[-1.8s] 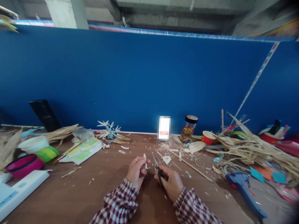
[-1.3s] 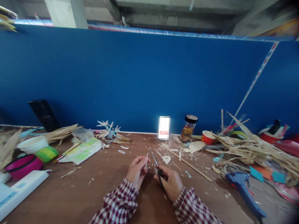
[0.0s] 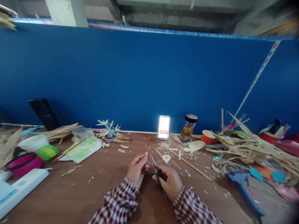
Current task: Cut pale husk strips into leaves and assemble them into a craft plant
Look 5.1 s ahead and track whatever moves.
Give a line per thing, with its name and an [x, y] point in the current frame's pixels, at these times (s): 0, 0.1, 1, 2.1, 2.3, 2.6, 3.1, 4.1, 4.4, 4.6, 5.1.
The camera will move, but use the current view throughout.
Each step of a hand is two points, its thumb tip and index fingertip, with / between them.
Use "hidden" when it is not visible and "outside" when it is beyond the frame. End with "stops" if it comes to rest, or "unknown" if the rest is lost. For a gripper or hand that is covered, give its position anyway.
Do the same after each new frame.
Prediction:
small pale husk strip: [146, 157] [146, 157] [146, 157] [147, 156] [147, 156] [147, 156] [147, 157] [146, 159] [143, 154] [130, 149] [126, 146]
left hand: [148, 157]/[147, 156] [148, 157]/[147, 156] [147, 157]/[146, 156] [147, 156]/[146, 155] [148, 156]/[146, 155] [148, 156]/[147, 155] [148, 156]/[147, 155] [148, 156]/[146, 155] [144, 153]/[142, 151] [132, 150]/[131, 148] [126, 147]/[128, 145]
right hand: [155, 176]/[154, 173] [155, 176]/[154, 172] [154, 177]/[153, 172] [154, 177]/[153, 171] [155, 176]/[153, 171] [155, 176]/[153, 171] [155, 176]/[152, 171] [156, 172]/[154, 165] stops

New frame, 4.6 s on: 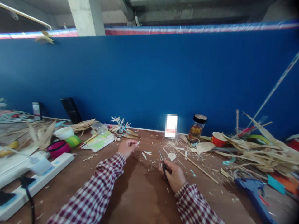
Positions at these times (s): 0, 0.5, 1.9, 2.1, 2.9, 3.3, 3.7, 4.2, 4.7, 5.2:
small pale husk strip: [138, 144] [134, 141] [154, 153] [154, 153] [153, 153] [153, 153] [153, 154] [153, 153] [152, 155] [152, 151]
left hand: [139, 145]/[138, 143] [134, 142]/[136, 141] [154, 153]/[153, 149] [154, 152]/[153, 150] [154, 151]/[153, 150] [154, 151]/[153, 150] [154, 151]/[153, 150] [153, 151]/[153, 150] [153, 153]/[151, 154] [153, 152]/[152, 149]

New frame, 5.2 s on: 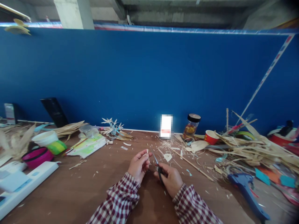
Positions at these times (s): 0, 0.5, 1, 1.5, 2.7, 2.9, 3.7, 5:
small pale husk strip: [148, 152] [149, 153] [148, 152] [149, 153] [149, 155] [148, 155] [135, 148] hidden
left hand: [149, 154]/[147, 151] [152, 154]/[149, 154] [148, 154]/[147, 151] [149, 154]/[149, 152] [149, 154]/[148, 152] [149, 154]/[147, 152] [137, 148]/[137, 146] [127, 146]/[129, 144]

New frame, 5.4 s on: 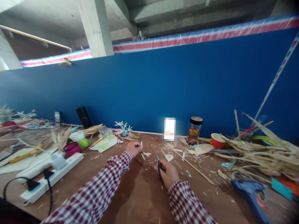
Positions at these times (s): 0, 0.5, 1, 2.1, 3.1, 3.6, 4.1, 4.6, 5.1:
small pale husk strip: [141, 146] [146, 149] [149, 152] stops
left hand: [142, 146]/[142, 149] [148, 148]/[148, 149] [150, 152]/[150, 152] stops
right hand: [157, 167]/[155, 162] [156, 168]/[155, 162] [154, 170]/[155, 166] [155, 171]/[154, 167] [155, 170]/[154, 165] [155, 170]/[154, 167] stops

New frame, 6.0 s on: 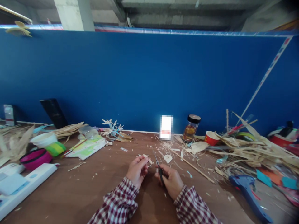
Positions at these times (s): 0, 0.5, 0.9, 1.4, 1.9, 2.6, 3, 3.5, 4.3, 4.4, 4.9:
small pale husk strip: [148, 159] [153, 163] [154, 164] [155, 166] [155, 166] [155, 166] [154, 162] [149, 159] stops
left hand: [149, 158]/[148, 157] [155, 166]/[154, 163] [155, 164]/[152, 163] [157, 167]/[157, 164] [156, 167]/[158, 167] [153, 164]/[156, 163] [153, 162]/[154, 162] [151, 157]/[149, 158] stops

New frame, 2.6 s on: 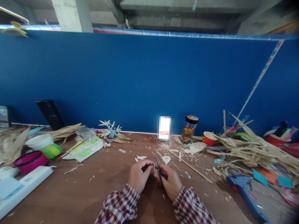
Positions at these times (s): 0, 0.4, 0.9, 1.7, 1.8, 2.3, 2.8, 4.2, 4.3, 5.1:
small pale husk strip: [154, 167] [152, 163] [147, 160] [146, 161] stops
left hand: [152, 165]/[155, 164] [152, 163]/[152, 163] [149, 158]/[148, 159] [148, 158]/[147, 159] stops
right hand: [155, 174]/[154, 168] [155, 174]/[154, 168] [154, 175]/[153, 169] [154, 177]/[154, 172] [154, 177]/[153, 171] [154, 177]/[153, 171] [154, 177]/[153, 171] [153, 179]/[152, 174] stops

